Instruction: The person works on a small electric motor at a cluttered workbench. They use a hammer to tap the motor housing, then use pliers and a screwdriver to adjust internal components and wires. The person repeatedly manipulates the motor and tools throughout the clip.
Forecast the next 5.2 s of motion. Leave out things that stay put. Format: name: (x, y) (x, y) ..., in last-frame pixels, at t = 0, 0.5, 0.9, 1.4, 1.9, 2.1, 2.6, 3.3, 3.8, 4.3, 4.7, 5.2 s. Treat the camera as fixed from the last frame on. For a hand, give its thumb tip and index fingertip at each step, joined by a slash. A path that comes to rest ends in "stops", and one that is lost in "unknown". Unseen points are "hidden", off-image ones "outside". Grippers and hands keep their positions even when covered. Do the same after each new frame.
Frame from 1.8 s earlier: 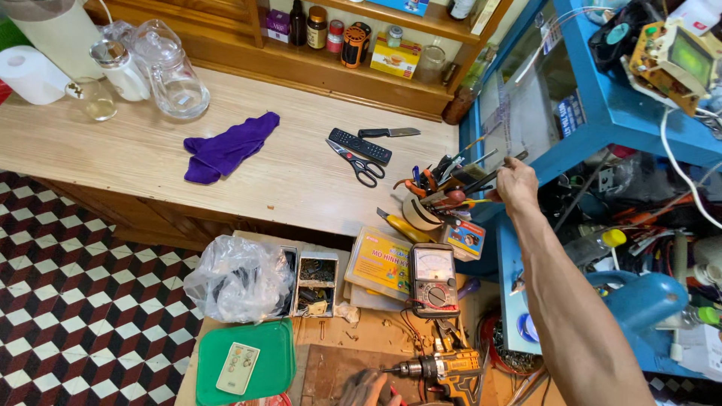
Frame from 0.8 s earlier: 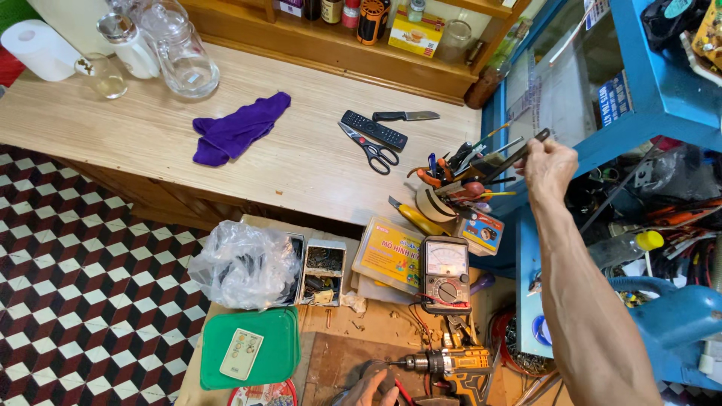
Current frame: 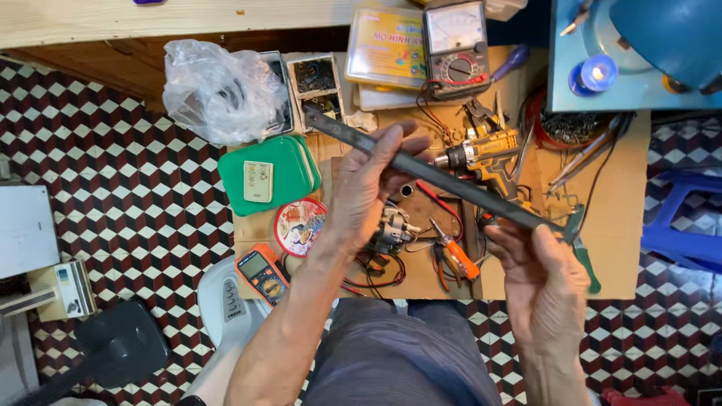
long flat metal file: (434, 175) (500, 236) (459, 253) (423, 258) (421, 253) (420, 251) (419, 243) (454, 268) (440, 265) (427, 230) (413, 233) (405, 226)
metal tube on a round disc base: (404, 188) (404, 188) (404, 188) (404, 188) (404, 188) (404, 188) (404, 188) (405, 178) (381, 173) (370, 169) stops
left hand: (390, 135)/(410, 127) (416, 201)/(406, 180) (409, 261)/(403, 215) (407, 248)/(397, 205) (409, 256)/(408, 207) (397, 251)/(411, 207) (396, 243)/(402, 199) (404, 188)/(409, 171) (370, 188)/(377, 170) (375, 210)/(379, 171) (402, 242)/(399, 200) (403, 241)/(402, 205)
right hand: (550, 235)/(539, 214) (498, 275)/(496, 242) (443, 261)/(438, 244) (426, 266)/(419, 246) (427, 265)/(420, 246) (428, 267)/(424, 248) (430, 280)/(431, 260) (450, 277)/(452, 260) (438, 277)/(439, 259) (435, 275)/(436, 251) (419, 255)/(420, 233) (417, 256)/(415, 236)

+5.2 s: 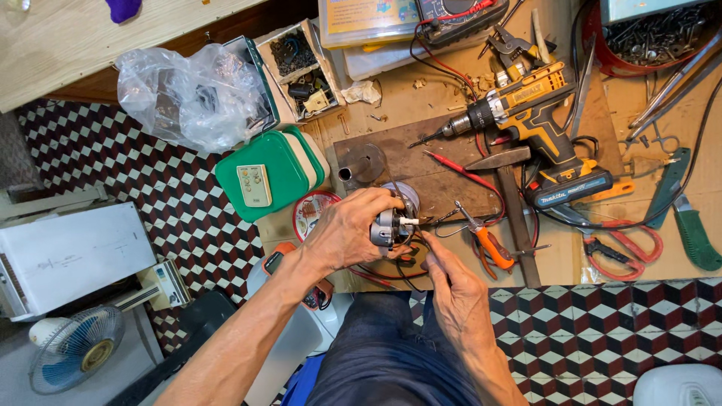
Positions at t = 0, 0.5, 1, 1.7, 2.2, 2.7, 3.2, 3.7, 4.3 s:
left hand: (405, 250)/(400, 207) (402, 248)/(398, 208) (402, 244)/(398, 203) (400, 248)/(396, 207) (401, 242)/(399, 201) (399, 237)/(396, 197) (402, 241)/(396, 200) stops
right hand: (431, 262)/(428, 236) (433, 271)/(429, 244) (436, 281)/(433, 251) (441, 291)/(439, 259) (441, 294)/(438, 259) (444, 292)/(441, 258) (431, 265)/(427, 233) (440, 281)/(437, 248) (433, 267)/(431, 235)

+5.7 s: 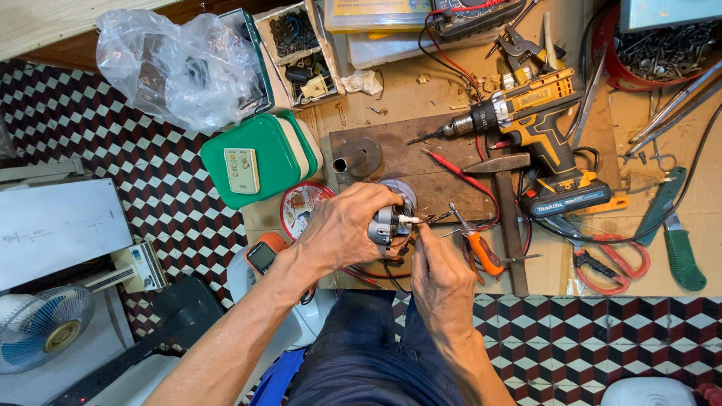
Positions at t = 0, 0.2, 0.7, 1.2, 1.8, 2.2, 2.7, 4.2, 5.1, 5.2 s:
long flat metal file: (414, 220) (412, 219) (413, 217) (425, 243) (414, 215) (413, 212) (413, 212) (421, 216) (419, 230) (417, 228)
right hand: (420, 247)/(424, 221) (417, 242)/(420, 221) (419, 248)/(422, 222) (438, 280)/(441, 253) (420, 247)/(422, 218) (420, 243)/(422, 216) (423, 244)/(425, 220) (430, 246)/(431, 220) (435, 273)/(436, 246) (434, 267)/(436, 243)

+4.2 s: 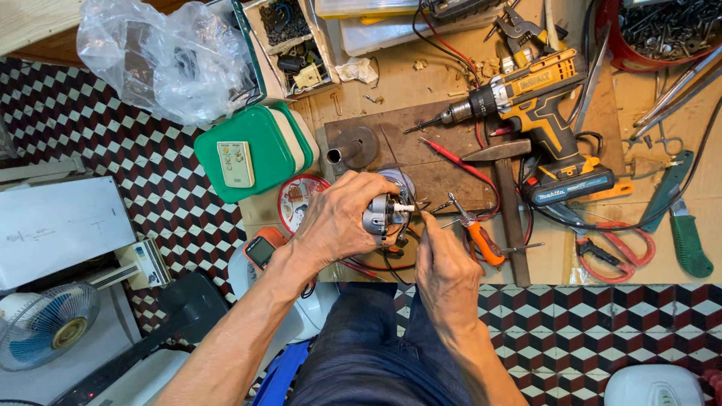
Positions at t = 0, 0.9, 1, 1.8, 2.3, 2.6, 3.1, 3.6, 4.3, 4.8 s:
long flat metal file: (417, 208) (416, 221) (414, 219) (411, 212) (414, 228) (410, 217) (421, 234) (445, 218) (410, 193) (405, 180)
left hand: (395, 233)/(393, 191) (396, 226)/(393, 189) (395, 226)/(392, 188) (394, 227)/(392, 191) (392, 231)/(391, 195) (391, 235)/(391, 198) (391, 231)/(391, 194) (398, 251)/(391, 199) (363, 191)/(378, 190) (358, 192)/(381, 195)
right hand: (426, 237)/(428, 211) (432, 265)/(432, 238) (431, 259)/(433, 235) (419, 247)/(421, 222) (424, 256)/(426, 231) (419, 245)/(420, 224) (428, 263)/(429, 245) (452, 257)/(455, 238) (430, 229)/(423, 209) (433, 229)/(422, 211)

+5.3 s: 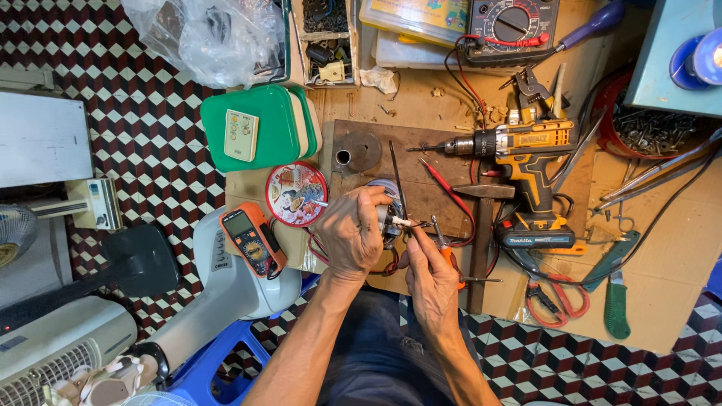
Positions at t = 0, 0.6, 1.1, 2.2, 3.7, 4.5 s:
long flat metal file: (402, 194) (397, 194) (399, 219) (404, 216) (403, 234) (405, 228)
left hand: (362, 191)/(384, 200) (363, 192)/(384, 199) (386, 251)/(389, 196) (383, 236)/(393, 197) (384, 240)/(392, 202) (383, 250)/(399, 211)
right hand: (412, 248)/(411, 224) (409, 249)/(410, 228) (404, 252)/(411, 227) (404, 263)/(413, 231) (410, 267)/(418, 239) (406, 272)/(416, 242)

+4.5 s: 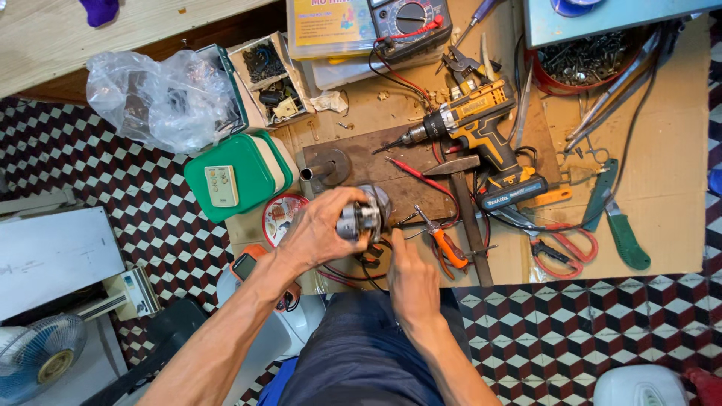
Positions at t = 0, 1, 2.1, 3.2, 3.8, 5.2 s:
long flat metal file: (387, 221) (394, 192) (378, 189) (384, 194) (385, 194) (386, 203)
small silver electric motor with wires: (354, 220) (359, 200) stops
left hand: (368, 243)/(369, 205) (369, 221)/(368, 178) (369, 211)/(365, 179) (369, 209)/(365, 179) (371, 212)/(361, 177) (370, 212)/(357, 179)
right hand: (401, 260)/(400, 230) (391, 228)/(390, 213) (397, 242)/(396, 209) (398, 234)/(395, 208) (399, 231)/(395, 206) (399, 228)/(397, 208)

